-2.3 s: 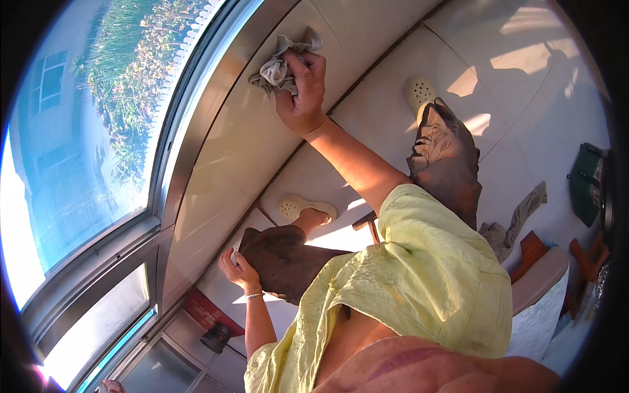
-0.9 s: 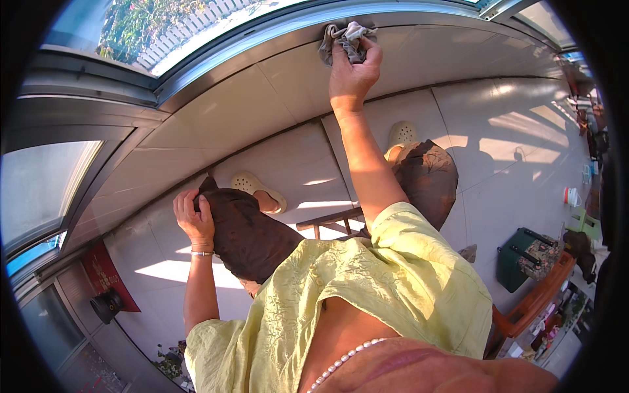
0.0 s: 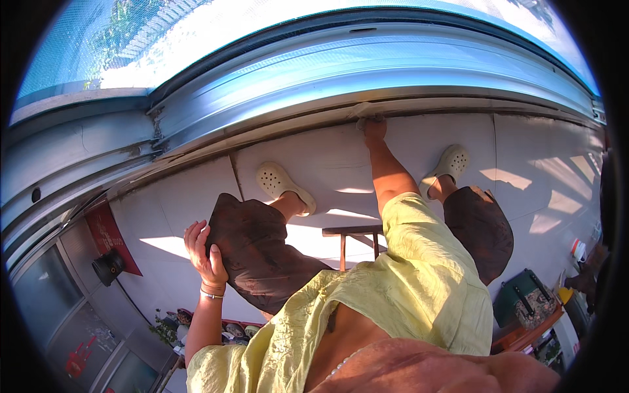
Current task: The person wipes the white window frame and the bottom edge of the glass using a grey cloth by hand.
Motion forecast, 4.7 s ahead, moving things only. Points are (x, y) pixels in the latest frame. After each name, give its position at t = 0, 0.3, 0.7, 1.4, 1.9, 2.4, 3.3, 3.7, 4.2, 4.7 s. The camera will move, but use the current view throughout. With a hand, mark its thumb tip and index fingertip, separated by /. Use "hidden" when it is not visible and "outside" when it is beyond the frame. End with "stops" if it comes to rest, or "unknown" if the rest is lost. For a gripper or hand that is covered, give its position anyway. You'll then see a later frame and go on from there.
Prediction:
grey cleaning cloth: (366, 123) (359, 122) (411, 88) (362, 114) (352, 122) (348, 129) (263, 119) (168, 140) (215, 130) (146, 164)
left hand: (215, 246)/(209, 228) (216, 242)/(209, 226) (234, 224)/(225, 210) (331, 200)/(328, 193) (332, 212)/(329, 206) (340, 218)/(341, 214) (345, 188)/(348, 182) (346, 183)/(350, 177) (349, 184)/(349, 181) (356, 172)/(363, 157)
right hand: (370, 114)/(373, 109) (366, 113)/(369, 111) (407, 86)/(428, 82) (353, 111)/(371, 108) (349, 120)/(361, 114) (359, 114)/(357, 109) (273, 118)/(254, 118) (195, 123)/(141, 153) (231, 128)/(204, 146) (157, 182)/(146, 186)

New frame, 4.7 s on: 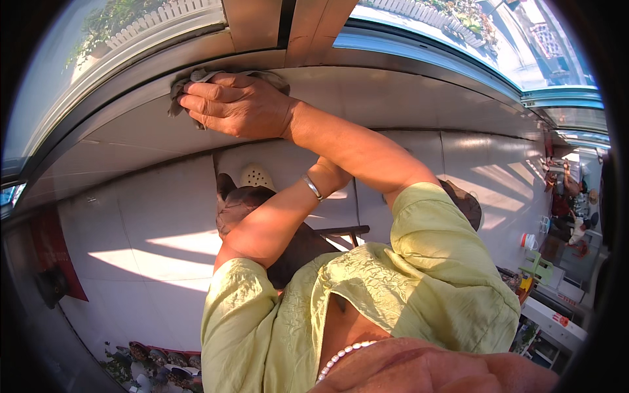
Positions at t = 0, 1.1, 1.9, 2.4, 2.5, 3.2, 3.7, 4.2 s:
grey cleaning cloth: (211, 86) (299, 89) (287, 82) (281, 79) (264, 81) (276, 139) (329, 92) (318, 119)
left hand: (357, 156)/(364, 144) (348, 167)/(353, 159) (333, 168)/(334, 166) (336, 175)/(337, 174) (336, 180)/(338, 177) (352, 209)/(348, 185) (336, 194)/(341, 176) (334, 193)/(336, 181)
right hand: (211, 111)/(196, 112) (304, 93)/(297, 84) unknown

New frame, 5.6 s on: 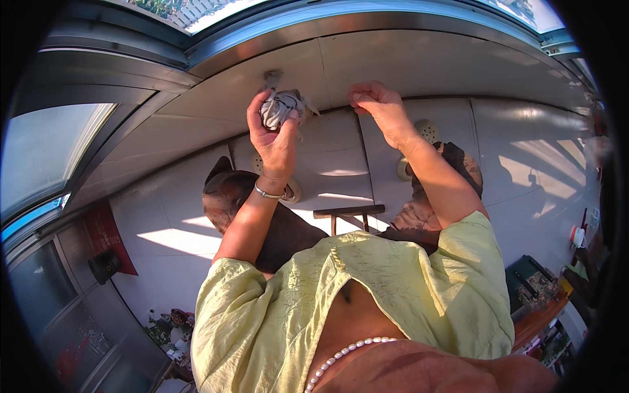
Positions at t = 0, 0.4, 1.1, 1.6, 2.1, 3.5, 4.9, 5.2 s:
grey cleaning cloth: (283, 108) (263, 56) (272, 55) (295, 101) (313, 119) (270, 95) (327, 121) (305, 167)
left hand: (288, 112)/(270, 92) (305, 62)/(285, 44) (304, 52)/(287, 45) (316, 98)/(290, 95) (320, 126)/(317, 117) (272, 91)/(258, 86) (330, 128)/(328, 112) (257, 154)/(274, 147)
right hand: (355, 96)/(350, 90) (385, 93)/(377, 88) (394, 88)/(387, 82) (411, 92)/(406, 87) (415, 96)/(410, 93) (377, 95)/(373, 91) (364, 156)/(357, 136) (363, 186)/(348, 174)

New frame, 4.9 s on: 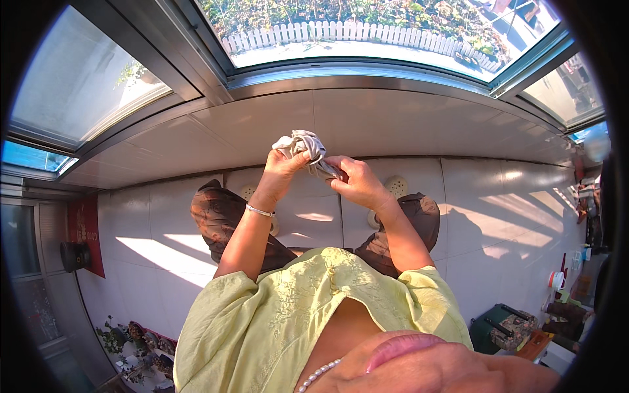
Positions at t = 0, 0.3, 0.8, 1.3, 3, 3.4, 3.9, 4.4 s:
grey cleaning cloth: (307, 150) (286, 183) (280, 196) (259, 185) (236, 108) (322, 99) (182, 127) (400, 103)
left hand: (308, 153)/(308, 144) (252, 170)/(265, 168) (262, 190)/(269, 187) (238, 171)/(260, 164) (223, 170)/(232, 169) (226, 169)/(234, 168) stops
right hand: (331, 181)/(327, 165) (327, 197)/(316, 187) (305, 184)/(290, 182) (254, 204)/(257, 175) (247, 122)/(237, 118) (313, 120)/(305, 115) (206, 133)/(203, 131) (399, 123)/(392, 107)

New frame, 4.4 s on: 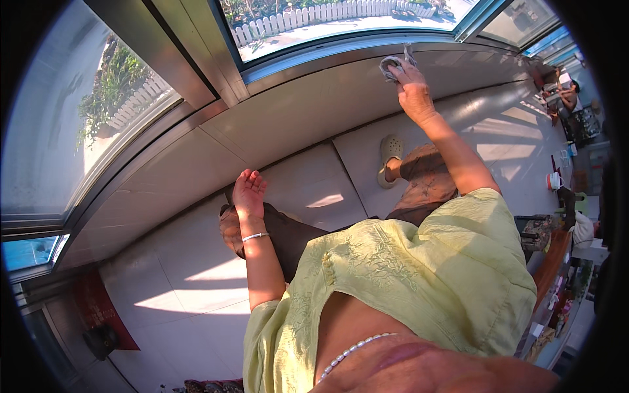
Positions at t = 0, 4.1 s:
grey cleaning cloth: (395, 65) (300, 125)
left hand: (242, 173)/(248, 171) outside
right hand: (399, 82)/(390, 70) (319, 111)/(301, 102)

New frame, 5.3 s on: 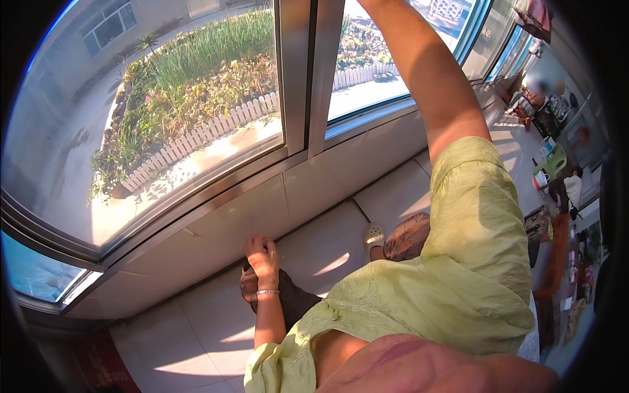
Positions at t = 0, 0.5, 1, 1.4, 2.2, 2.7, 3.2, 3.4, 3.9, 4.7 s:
grey cleaning cloth: hidden (313, 131) (302, 85) (316, 173) (340, 124) (320, 122) (293, 78) (278, 56) (330, 223) (297, 167)
left hand: (267, 243)/(265, 238) (250, 268)/(249, 265) (254, 263)/(249, 262) (249, 267)/(246, 265) (250, 262)/(248, 262) (249, 262)/(248, 262) (251, 261)/(250, 259) (252, 263)/(253, 260) unknown

